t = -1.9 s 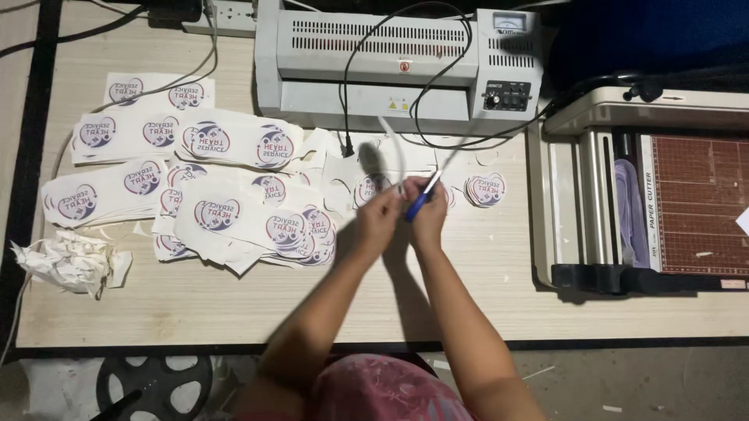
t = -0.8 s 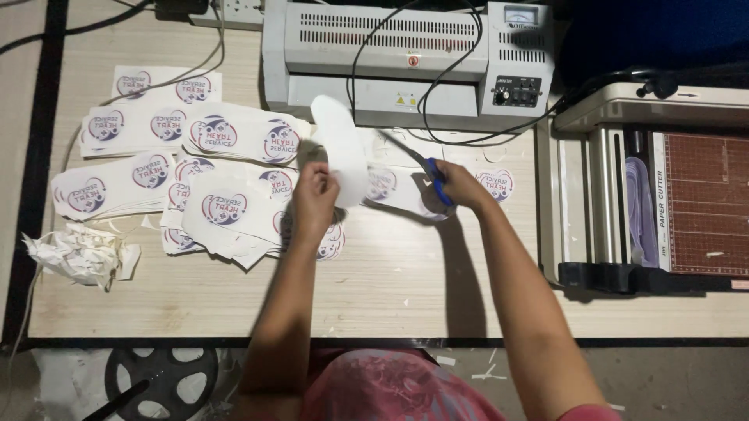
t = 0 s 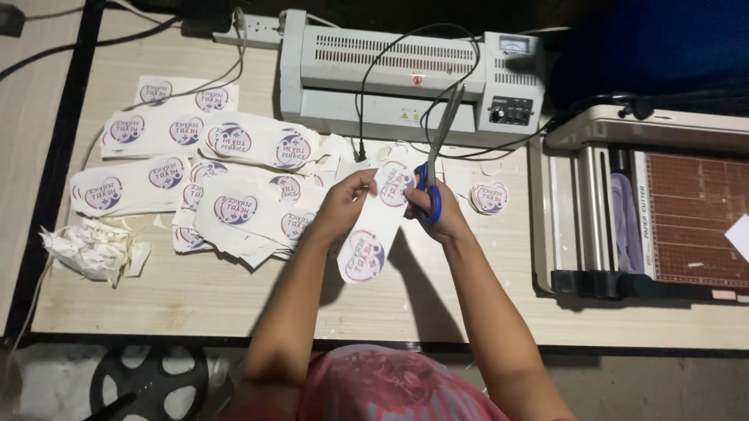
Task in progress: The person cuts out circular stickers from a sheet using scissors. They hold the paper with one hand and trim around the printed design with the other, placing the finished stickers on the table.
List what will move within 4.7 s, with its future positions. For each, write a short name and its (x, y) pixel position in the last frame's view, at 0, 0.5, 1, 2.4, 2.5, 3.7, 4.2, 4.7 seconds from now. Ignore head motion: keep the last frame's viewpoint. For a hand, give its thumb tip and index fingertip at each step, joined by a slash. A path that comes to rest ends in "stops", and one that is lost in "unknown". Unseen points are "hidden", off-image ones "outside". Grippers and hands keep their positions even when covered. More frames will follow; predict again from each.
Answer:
blue-handled scissors: (431, 170) (506, 162) (400, 215) (409, 202) (412, 199) (418, 209) (427, 183) (432, 176)
white printed sticker strip: (379, 216) (420, 159) (411, 126) (425, 141) (432, 146) hidden hidden hidden
round heart-logo sticker: hidden hidden hidden hidden hidden (380, 168) (382, 188) (393, 162)
left hand: (376, 196)/(374, 196) (378, 176)/(382, 171) (366, 159)/(371, 154) (372, 157)/(380, 152) (374, 159)/(383, 156) (369, 159)/(371, 151) (375, 171)/(387, 156) (389, 170)/(393, 165)
right hand: (407, 190)/(410, 185) (469, 171)/(479, 172) (400, 245)/(381, 228) (403, 233)/(397, 224) (407, 231)/(401, 223) (413, 243)/(417, 233) (402, 214)/(409, 204) (412, 203)/(414, 197)

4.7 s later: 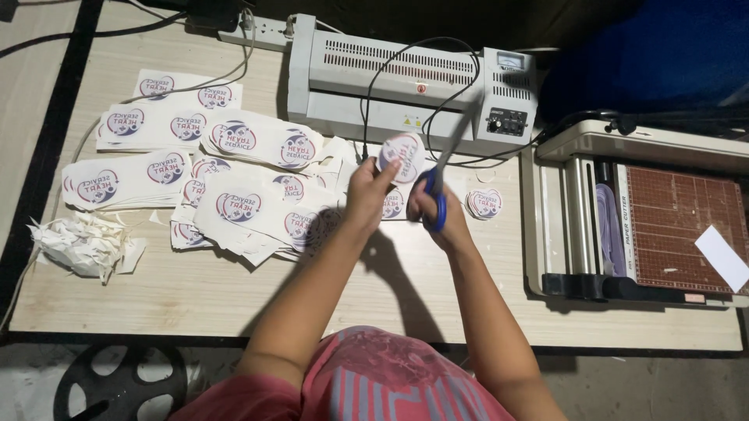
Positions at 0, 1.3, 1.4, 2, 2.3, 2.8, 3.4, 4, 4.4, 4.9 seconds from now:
blue-handled scissors: (440, 170) (417, 195) (417, 195) (421, 192) (424, 194) (428, 198) (431, 194) (505, 219) (525, 204) (515, 194)
round heart-logo sticker: (401, 157) (403, 152) (404, 152) (403, 152) (401, 156) (396, 156) (388, 164) (470, 218) (497, 201) (494, 197)
left hand: (398, 164)/(400, 160) (399, 155)/(400, 148) (400, 155)/(400, 148) (399, 153)/(401, 148) (396, 155)/(392, 159) (390, 153)/(392, 150) (374, 164)/(381, 160) (464, 216)/(468, 192) (488, 197)/(490, 194) (491, 216)/(494, 193)
right hand: (421, 194)/(421, 190) (429, 231)/(403, 225) (426, 230)/(401, 227) (423, 225)/(408, 220) (428, 229)/(414, 220) (428, 230)/(422, 224) (415, 221)/(422, 214) (480, 220)/(487, 221) (505, 206)/(514, 212) (508, 210)/(516, 204)

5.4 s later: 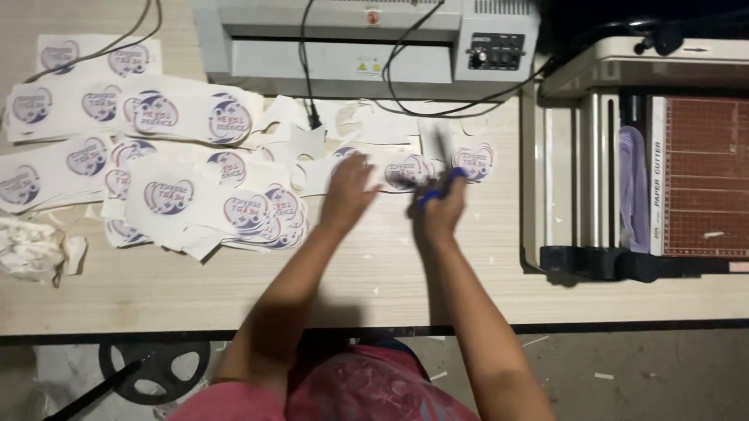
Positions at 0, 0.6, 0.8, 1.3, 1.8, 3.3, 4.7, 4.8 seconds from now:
blue-handled scissors: (445, 173) (365, 184) (365, 181) (384, 179) (387, 144) (353, 193) stops
white printed sticker strip: hidden hidden hidden (349, 173) (378, 196) (340, 92) (357, 105) (367, 108)
left hand: (379, 187)/(373, 166) (346, 197)/(333, 179) (343, 196)/(332, 179) (338, 185)/(335, 181) (357, 180)/(352, 165) (318, 142)/(323, 136) (329, 157)/(334, 164) (334, 161)/(335, 172)
right hand: (431, 184)/(438, 174) (374, 200)/(376, 183) (376, 200)/(377, 182) (354, 188)/(368, 182) (372, 176)/(378, 167) (334, 241)/(346, 217) (341, 243)/(344, 218) (348, 245)/(342, 212)

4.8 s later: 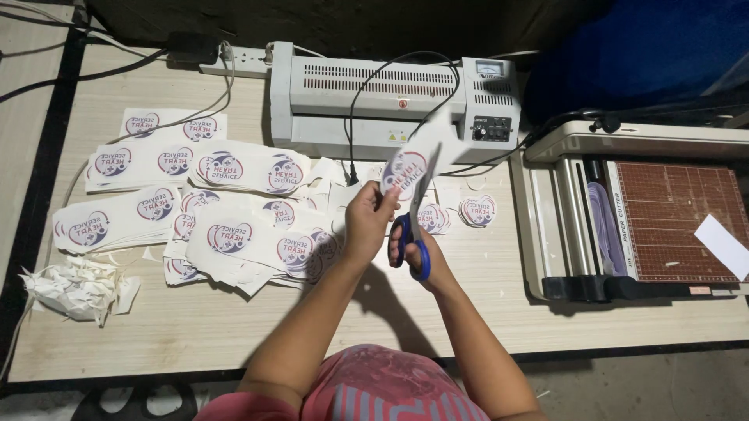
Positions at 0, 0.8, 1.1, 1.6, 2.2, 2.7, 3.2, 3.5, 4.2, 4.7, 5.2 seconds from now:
white printed sticker strip: (421, 154) (420, 167) (419, 171) (412, 178) (394, 179) hidden hidden hidden hidden hidden hidden
round heart-logo sticker: hidden hidden hidden hidden hidden (382, 175) (390, 181) (389, 183) (387, 193) (384, 201) (381, 206)
left hand: (397, 191)/(394, 201) (382, 180)/(383, 183) (379, 179)/(381, 183) (372, 175)/(377, 178) (371, 182)/(376, 187) (373, 178)/(377, 190) (381, 182)/(380, 196) (379, 183)/(379, 198) (380, 189)/(377, 195) stops
right hand: (412, 249)/(395, 235) (409, 250)/(402, 236) (413, 249)/(406, 236) (416, 251)/(408, 238) (401, 254)/(407, 246) (424, 249)/(405, 240) (421, 254)/(407, 240) (417, 253)/(414, 244) (422, 262)/(418, 247) stops

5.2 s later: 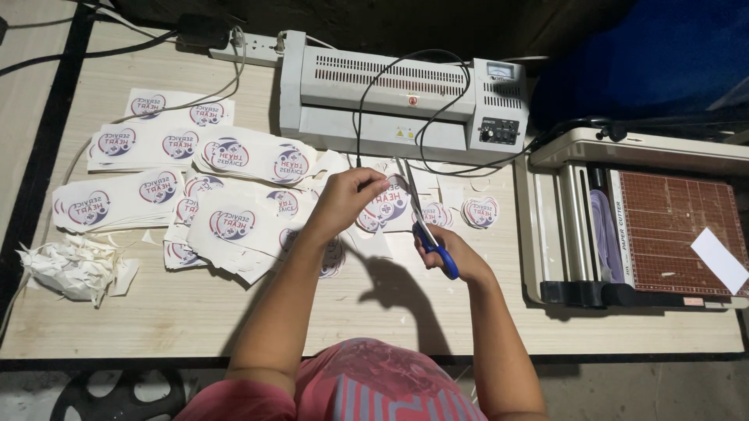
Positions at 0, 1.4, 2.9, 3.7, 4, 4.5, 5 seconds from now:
blue-handled scissors: (421, 222) (502, 214) (414, 208) (407, 220) (407, 218) (428, 212) (406, 204)
round heart-logo sticker: (386, 201) (503, 210) (485, 195) stops
white printed sticker strip: hidden hidden (410, 213) (401, 217) (399, 217) (394, 156) (408, 122)
left hand: (386, 185)/(386, 185) (464, 220)/(463, 216) (390, 228)/(380, 200) (388, 230)/(378, 219) (388, 227)/(376, 216) (372, 177)/(364, 172) (385, 158)/(379, 160)
right hand: (428, 264)/(417, 245) (485, 220)/(493, 221) (412, 230)/(419, 219) (409, 234)/(416, 226) (410, 234)/(417, 227) (406, 229)/(417, 221) (412, 236)/(386, 219)

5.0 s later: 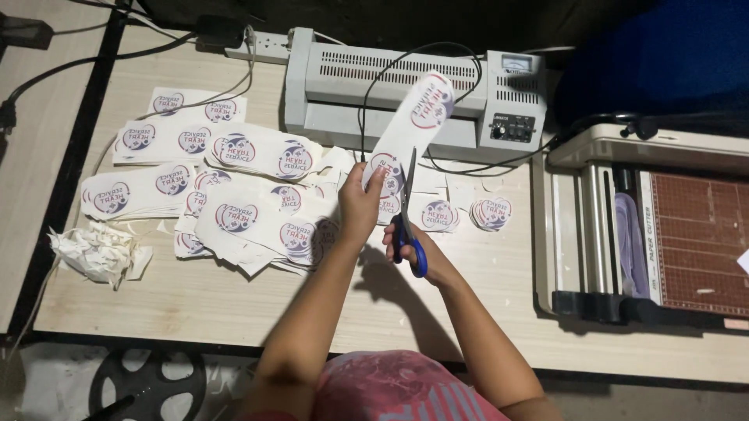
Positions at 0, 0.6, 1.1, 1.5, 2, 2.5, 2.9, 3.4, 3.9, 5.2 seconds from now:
blue-handled scissors: (404, 216) (397, 208) (402, 212) (405, 215) (418, 205) (415, 202) (414, 203) (412, 199) (422, 170) (383, 206)
white printed sticker strip: (408, 134) (400, 127) (407, 139) (419, 162) (422, 156) (448, 170) hidden hidden hidden hidden
round heart-logo sticker: hidden hidden hidden hidden hidden (385, 173) (377, 165) (370, 177) (386, 182) (349, 157)
left hand: (384, 170)/(380, 171) (374, 163)/(372, 162) (373, 159)/(370, 160) (381, 169)/(378, 171) (373, 170)/(367, 163) (383, 176)/(384, 174) (368, 166)/(369, 177) (352, 172)/(357, 161) (378, 180)/(381, 181) (339, 158)/(343, 160)
right hand: (405, 250)/(386, 229) (399, 240)/(387, 230) (391, 245)/(395, 239) (406, 247)/(398, 237) (415, 240)/(416, 233) (417, 236)/(409, 228) (408, 235)/(411, 230) (404, 227)/(408, 226) (398, 197)/(401, 194) (384, 241)/(382, 232)

